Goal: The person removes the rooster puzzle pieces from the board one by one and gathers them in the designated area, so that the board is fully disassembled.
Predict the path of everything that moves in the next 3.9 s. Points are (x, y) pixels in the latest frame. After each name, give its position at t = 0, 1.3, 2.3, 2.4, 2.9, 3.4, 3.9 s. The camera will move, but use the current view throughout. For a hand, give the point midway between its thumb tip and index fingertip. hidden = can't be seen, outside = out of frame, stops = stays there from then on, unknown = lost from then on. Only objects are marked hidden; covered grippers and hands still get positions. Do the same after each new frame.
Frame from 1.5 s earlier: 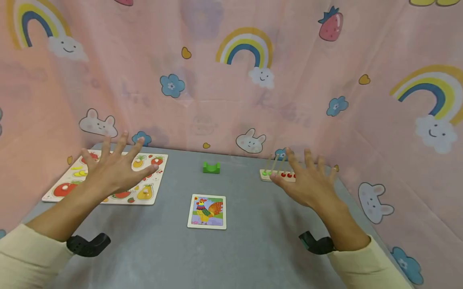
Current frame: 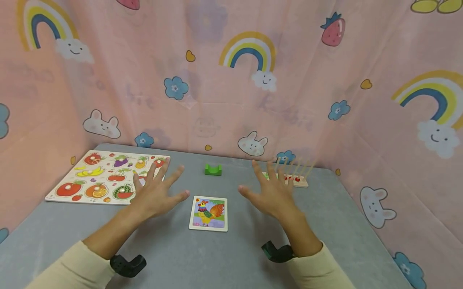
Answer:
left hand: (193, 178) (215, 214) (214, 217) stops
right hand: (253, 173) (227, 180) (211, 189) (210, 192) (206, 201) stops

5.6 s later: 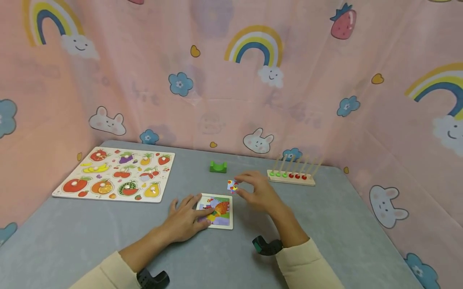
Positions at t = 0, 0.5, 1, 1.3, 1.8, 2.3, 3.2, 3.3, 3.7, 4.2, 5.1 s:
rooster head puzzle piece: (232, 185) (251, 187) (258, 191) (257, 196) (258, 201) stops
right hand: (241, 185) (260, 186) (267, 191) (267, 195) (267, 200) (271, 192) (262, 169) (257, 168) (241, 168) (229, 181) (221, 199)

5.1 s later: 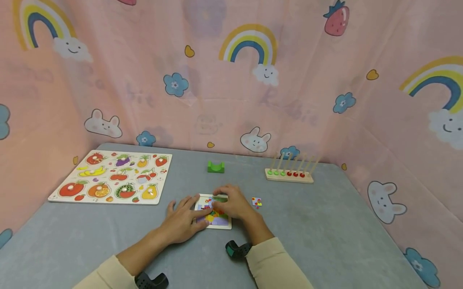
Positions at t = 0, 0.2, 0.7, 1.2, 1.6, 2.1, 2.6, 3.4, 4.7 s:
light blue puzzle piece: (212, 201) (213, 201) (213, 201) (214, 201) (213, 201) (214, 200) (219, 193) (248, 184) (282, 198)
right hand: (219, 199) (219, 201) (219, 202) (221, 198) (223, 199) (220, 200) (226, 192) (255, 183) (287, 195)

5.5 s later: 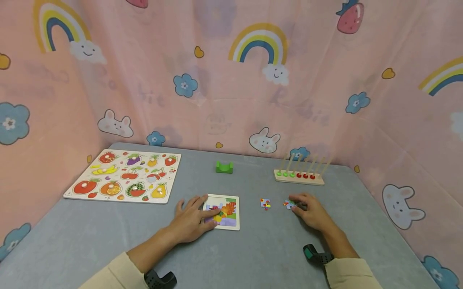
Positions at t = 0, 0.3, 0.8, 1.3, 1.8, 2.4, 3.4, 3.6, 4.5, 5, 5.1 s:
right hand: (296, 201) (299, 193) (295, 177) (266, 169) (243, 177) (237, 193) (235, 203) stops

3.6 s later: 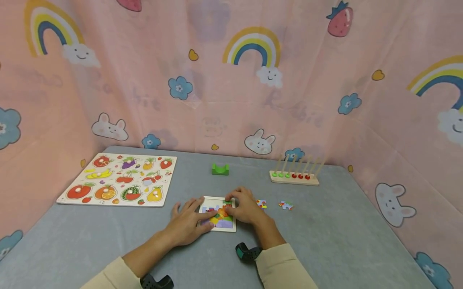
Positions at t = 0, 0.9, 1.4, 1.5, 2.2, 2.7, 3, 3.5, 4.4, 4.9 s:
green and orange puzzle piece: (227, 205) (228, 205) (228, 205) (228, 205) (224, 207) (223, 207) (224, 204) (235, 195) (277, 191) (296, 194)
right hand: (232, 205) (233, 207) (232, 205) (232, 205) (234, 205) (230, 204) (232, 198) (242, 191) (284, 187) (302, 190)

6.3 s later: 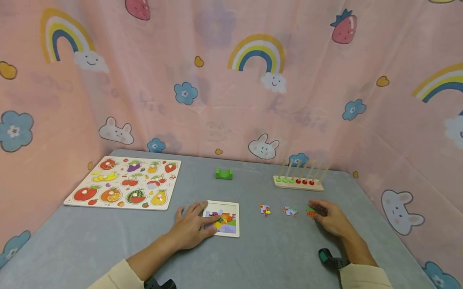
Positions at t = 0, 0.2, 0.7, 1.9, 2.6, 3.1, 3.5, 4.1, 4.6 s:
right hand: (317, 207) (317, 200) (298, 189) (244, 194) (222, 201) (220, 210) (220, 217) (224, 213) (218, 215)

